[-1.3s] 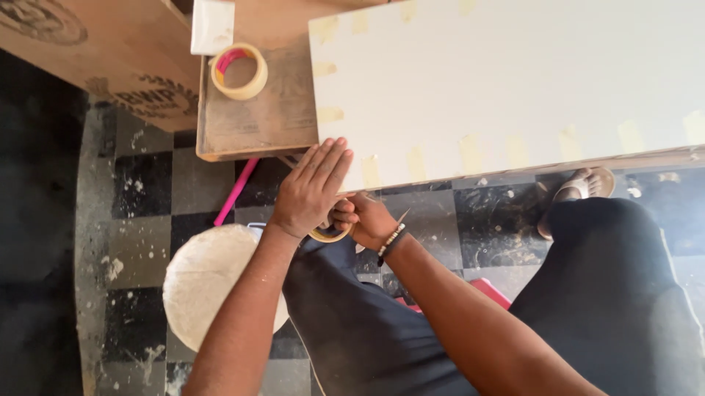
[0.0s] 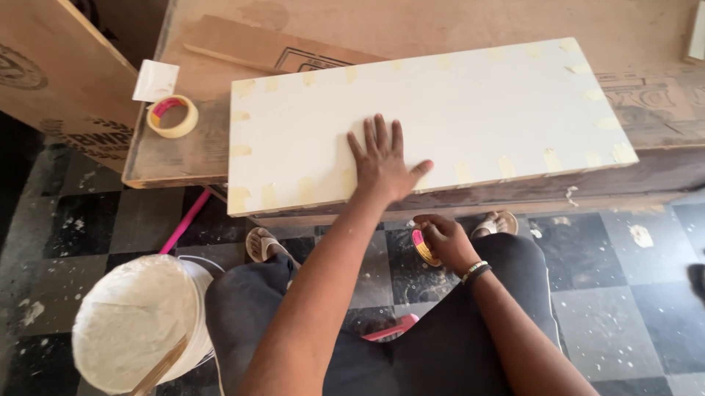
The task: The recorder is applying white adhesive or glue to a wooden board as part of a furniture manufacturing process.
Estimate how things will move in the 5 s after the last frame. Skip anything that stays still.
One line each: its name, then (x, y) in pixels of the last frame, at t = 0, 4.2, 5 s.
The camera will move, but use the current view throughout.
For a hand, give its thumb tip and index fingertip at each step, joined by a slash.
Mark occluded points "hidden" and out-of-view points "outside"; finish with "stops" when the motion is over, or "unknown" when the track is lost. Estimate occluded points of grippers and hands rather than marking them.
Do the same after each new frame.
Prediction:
white board with taped edges: (419, 124) outside outside
left hand: (433, 162)/(396, 121) outside outside
right hand: (425, 224)/(416, 223) outside outside

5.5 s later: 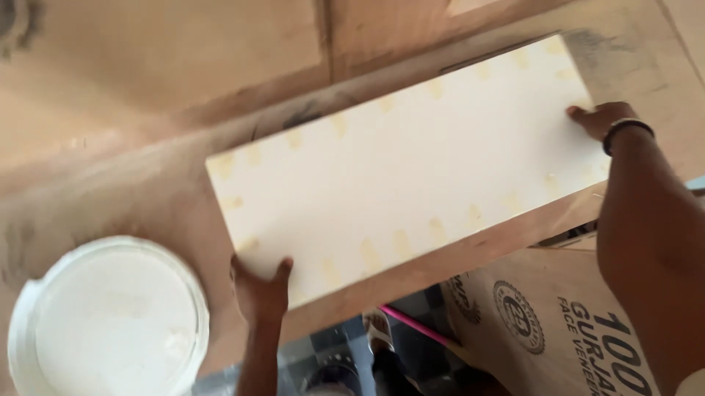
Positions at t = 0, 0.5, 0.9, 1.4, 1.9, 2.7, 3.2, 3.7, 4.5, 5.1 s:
white board with taped edges: (408, 171) (433, 152) (372, 110) hidden hidden hidden hidden hidden hidden hidden
left hand: (293, 259)/(238, 252) (290, 261)/(243, 248) outside outside unknown
right hand: (567, 108)/(596, 126) (515, 98)/(552, 78) (327, 172)/(335, 137) outside unknown

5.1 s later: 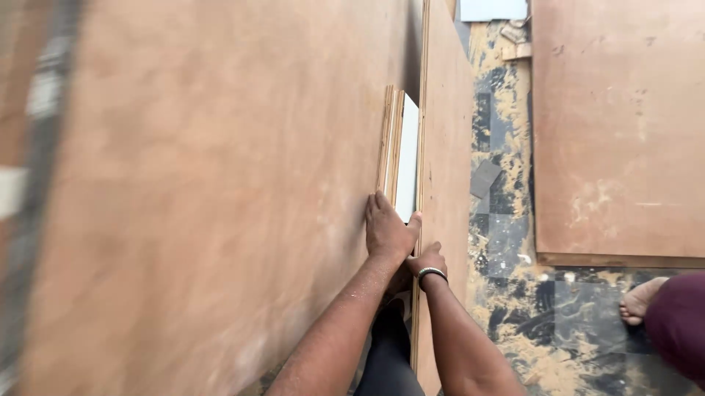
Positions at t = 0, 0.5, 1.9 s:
white laminated plywood board: (407, 156) (388, 164) (387, 205)
white laminated plywood panel: (389, 148) (362, 152) (359, 189)
left hand: (419, 216)/(372, 193) (406, 216)/(355, 192) (379, 218)/(361, 219)
right hand: (402, 256)/(437, 247) (405, 266)/(428, 250) (448, 291)/(463, 279)

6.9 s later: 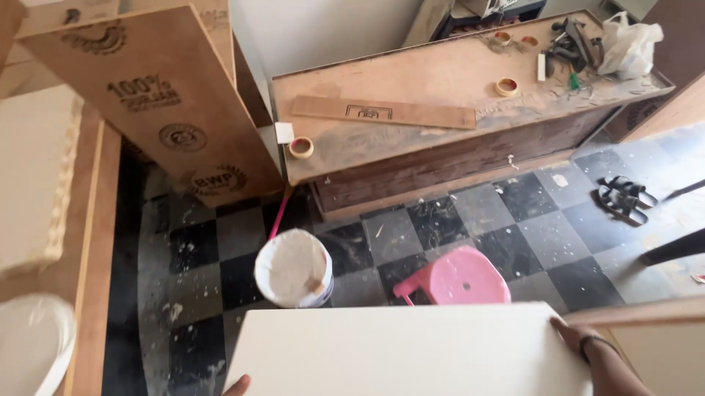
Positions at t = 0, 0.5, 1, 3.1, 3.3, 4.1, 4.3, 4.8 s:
white laminated plywood board: (402, 354) (388, 280) (376, 192) (467, 110) (447, 115) (401, 173) (396, 169) (389, 163)
right hand: (550, 318)/(563, 340) (521, 263)/(536, 289) (502, 232)/(502, 262) unknown

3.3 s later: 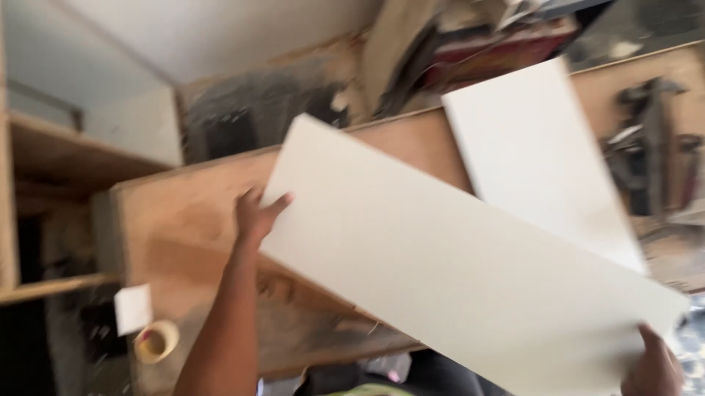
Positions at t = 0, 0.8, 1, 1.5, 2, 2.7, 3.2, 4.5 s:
white laminated plywood board: (452, 270) (359, 321) (354, 308) (335, 336) (311, 346) (303, 339) (331, 309) (338, 241)
pink plastic stool: outside outside outside outside outside (397, 395) (386, 377) (380, 339)
left hand: (291, 198)/(272, 201) (230, 358)/(207, 368) (236, 347)/(208, 357) outside outside outside (202, 358)/(169, 365) (211, 322)/(179, 317)
right hand: (666, 353)/(664, 330) (479, 266)/(508, 265) (469, 269)/(494, 261) (482, 270)/(497, 265) outside/(437, 390) (400, 394)/(394, 380) outside/(374, 368) (442, 264)/(426, 276)

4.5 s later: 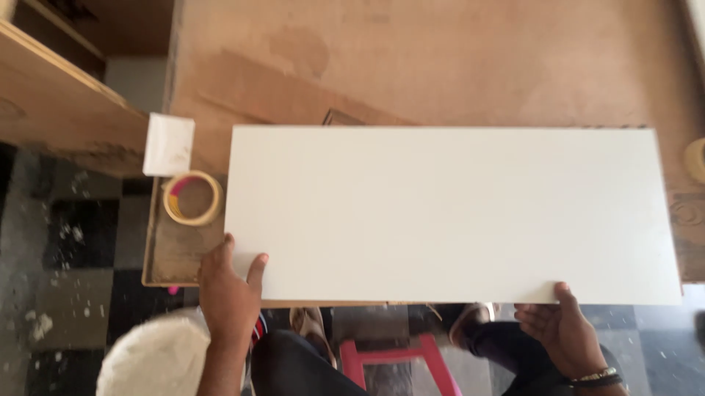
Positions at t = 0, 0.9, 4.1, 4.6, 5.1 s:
white laminated plywood board: (449, 215) (429, 212) (388, 252) (388, 226) (389, 200)
broom with pink handle: (173, 290) (173, 290) (173, 290) (221, 213) outside
left hand: (267, 260)/(231, 240) (255, 270)/(214, 234) (183, 248)/(173, 250) (223, 242)/(217, 245) (80, 273)/(67, 276)
right hand: (569, 290)/(533, 301) (635, 310)/(640, 304) unknown

